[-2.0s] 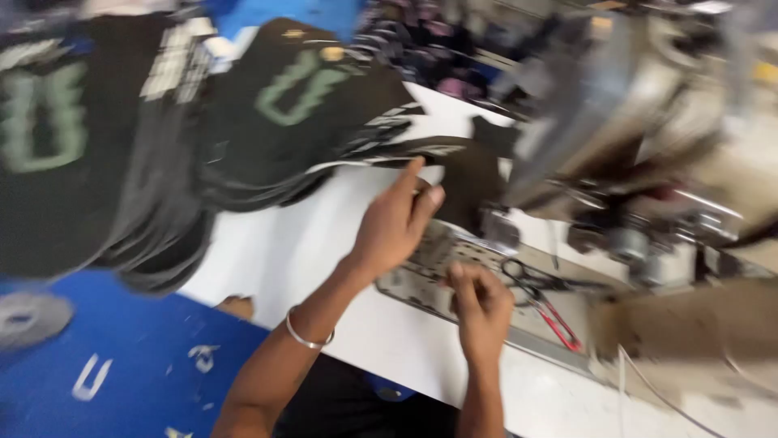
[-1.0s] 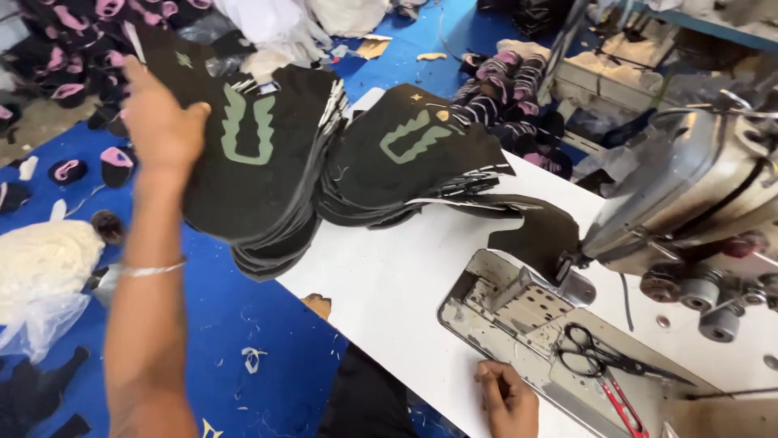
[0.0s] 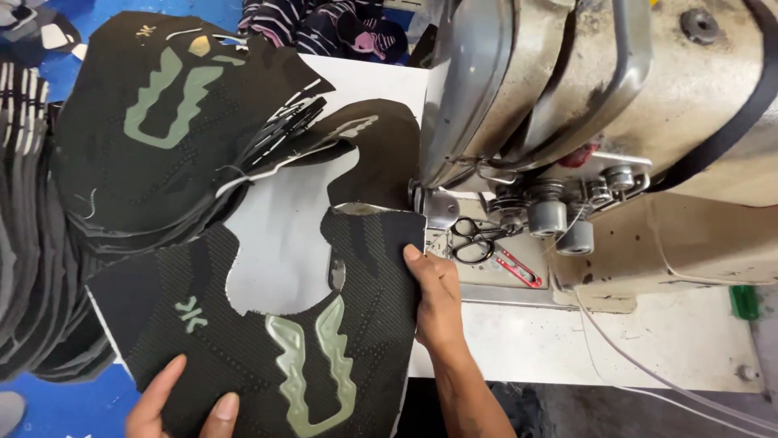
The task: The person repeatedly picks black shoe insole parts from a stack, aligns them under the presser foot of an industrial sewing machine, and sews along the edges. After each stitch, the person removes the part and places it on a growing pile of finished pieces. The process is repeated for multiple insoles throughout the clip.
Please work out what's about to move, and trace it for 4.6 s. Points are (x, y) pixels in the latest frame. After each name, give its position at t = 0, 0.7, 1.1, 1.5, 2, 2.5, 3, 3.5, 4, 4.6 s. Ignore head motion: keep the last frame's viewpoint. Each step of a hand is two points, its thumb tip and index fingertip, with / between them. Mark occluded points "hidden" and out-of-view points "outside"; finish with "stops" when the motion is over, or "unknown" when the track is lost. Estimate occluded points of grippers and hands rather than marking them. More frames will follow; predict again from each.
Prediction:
black shoe upper with green print: (382, 146) (382, 146) (382, 146) (402, 37) hidden hidden hidden hidden hidden hidden
black shoe upper with green print: (304, 359) (304, 326) (312, 314) (321, 288) (324, 300) (327, 241) (344, 200) (349, 146) (304, 123) (254, 226)
left hand: (231, 389)/(178, 365) (227, 353)/(209, 326) (263, 333)/(240, 298) (277, 315)/(252, 278) (273, 327)/(242, 293) (273, 252)/(246, 210) (293, 189)/(266, 151) (299, 129)/(275, 90) (280, 141)/(247, 106) (313, 317)/(301, 293)
right hand: (413, 250)/(397, 274) (404, 261)/(383, 278) (496, 218)/(471, 248) (481, 156)/(470, 159) (408, 253)/(392, 259) (413, 253)/(418, 279) (410, 269)/(392, 269) (408, 245)/(393, 259) (420, 226)/(402, 246) (414, 231)/(406, 260)

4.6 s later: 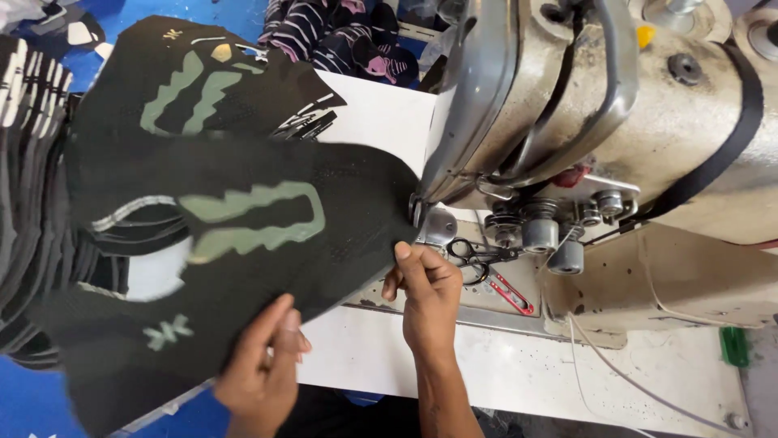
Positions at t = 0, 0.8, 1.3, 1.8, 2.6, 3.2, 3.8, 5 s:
black shoe upper with green print: (243, 231) (344, 249) (357, 231) (374, 195) (366, 188) stops
black shoe upper with green print: hidden hidden hidden hidden outside outside (287, 409) (303, 353)
left hand: (298, 328)/(287, 303) (293, 335)/(334, 333) (355, 282)/(348, 275) (376, 214)/(366, 205) outside outside (240, 437)/(216, 400) (253, 360)/(230, 323)
right hand: (404, 245)/(395, 274) (412, 256)/(415, 281) (412, 257)/(412, 286) (416, 269)/(405, 278) (401, 343)/(402, 339) (399, 333)/(401, 330) (412, 311)/(395, 336) (445, 238)/(442, 222)

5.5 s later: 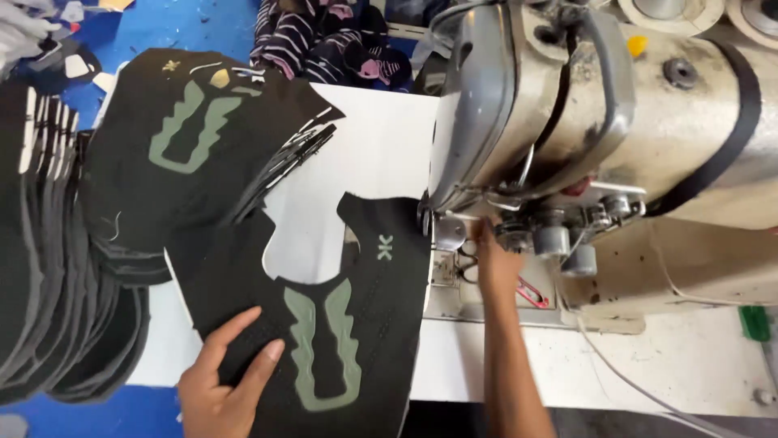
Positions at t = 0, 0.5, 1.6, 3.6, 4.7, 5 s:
black shoe upper with green print: (319, 338) (320, 321) (342, 209) (346, 264) (373, 226) (379, 220)
left hand: (276, 347)/(253, 316) (272, 331)/(248, 301) (294, 176)/(270, 144) (358, 425)/(359, 401) (359, 262)/(355, 249) (369, 237)/(360, 225)
right hand: (487, 221)/(476, 233) (414, 270)/(422, 292) (407, 289)/(404, 311) (413, 268)/(417, 297) (407, 271)/(406, 298) (413, 269)/(400, 295)

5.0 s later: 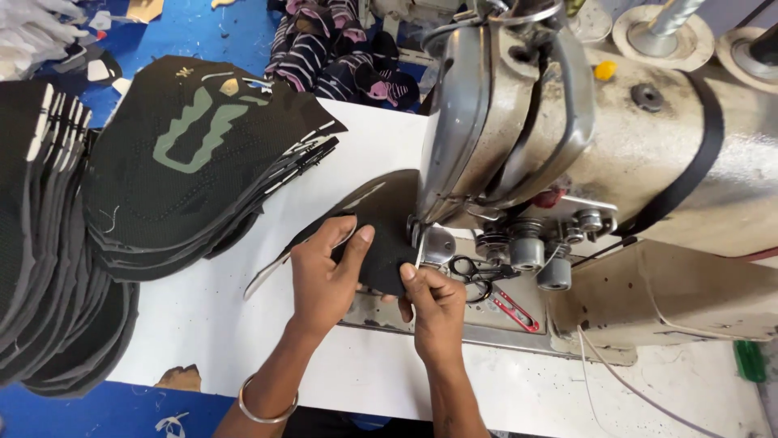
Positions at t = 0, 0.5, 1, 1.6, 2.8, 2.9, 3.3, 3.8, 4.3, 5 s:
black shoe upper with green print: (379, 219) (368, 195) (368, 195) (363, 192) (375, 198) stops
black shoe upper with green print: (15, 207) (15, 207) (15, 207) (15, 207) (30, 169) (19, 167) outside (269, 359) (321, 391) (310, 390)
left hand: (368, 233)/(361, 223) (339, 243)/(352, 222) (369, 234)/(384, 221) (384, 213)/(386, 231) outside outside outside outside/(133, 378) (264, 437)/(243, 395) (248, 425)/(216, 370)
right hand: (408, 268)/(395, 292) (378, 330)/(372, 335) (361, 343)/(363, 339) (361, 340)/(363, 337) (392, 317)/(396, 314) (394, 311)/(399, 309) (396, 301)/(404, 301) (426, 312)/(423, 301) (442, 305)/(417, 310) (430, 287)/(414, 311)

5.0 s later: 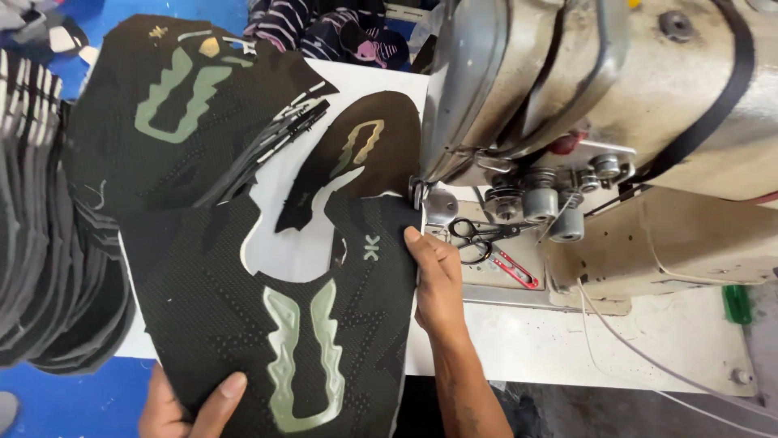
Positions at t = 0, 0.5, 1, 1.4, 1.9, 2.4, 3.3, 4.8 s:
black shoe upper with green print: (365, 146) (365, 146) (393, 77) hidden hidden hidden hidden hidden
black shoe upper with green print: (298, 341) (303, 321) (309, 298) (315, 308) (316, 279) (329, 225) (328, 147) (352, 246)
left hand: (235, 374)/(199, 323) (254, 353)/(217, 319) (290, 343)/(229, 296) (286, 339)/(228, 292) (279, 304)/(231, 262) (284, 235)/(231, 181) (304, 172)/(288, 140) (327, 356)/(317, 321)
right hand: (414, 233)/(399, 258) (404, 264)/(401, 291) (447, 176)/(431, 174) (437, 254)/(411, 262) (403, 252)/(391, 253) (398, 290)/(379, 294) (409, 251)/(402, 274) (406, 254)/(400, 274)

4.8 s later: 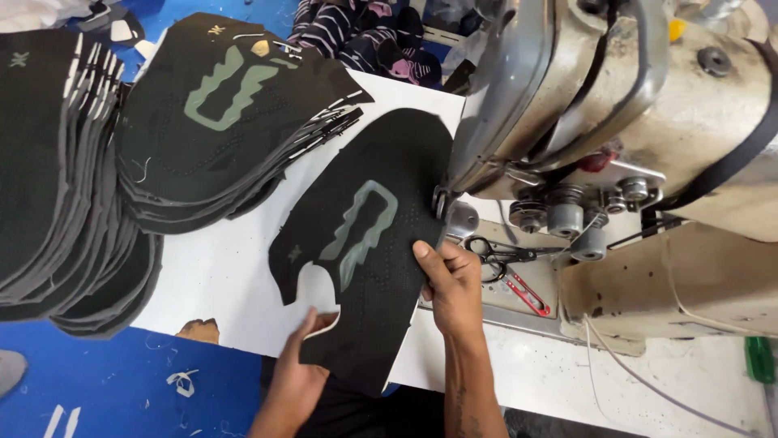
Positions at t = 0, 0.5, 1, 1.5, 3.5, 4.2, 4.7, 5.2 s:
black shoe upper with green print: (367, 237) (376, 211) (392, 182) (418, 174) (411, 167) stops
black shoe upper with green print: (27, 170) (27, 170) (27, 170) (27, 170) hidden (333, 354) (381, 317) (383, 312)
left hand: (334, 344)/(327, 309) (373, 264)/(363, 244) (396, 210)/(378, 192) (412, 161)/(390, 142) unknown
right hand: (421, 244)/(414, 264) (426, 244)/(421, 272) (432, 249)/(422, 269) (441, 241)/(422, 252) (397, 324)/(396, 322) (401, 342)/(400, 318) unknown

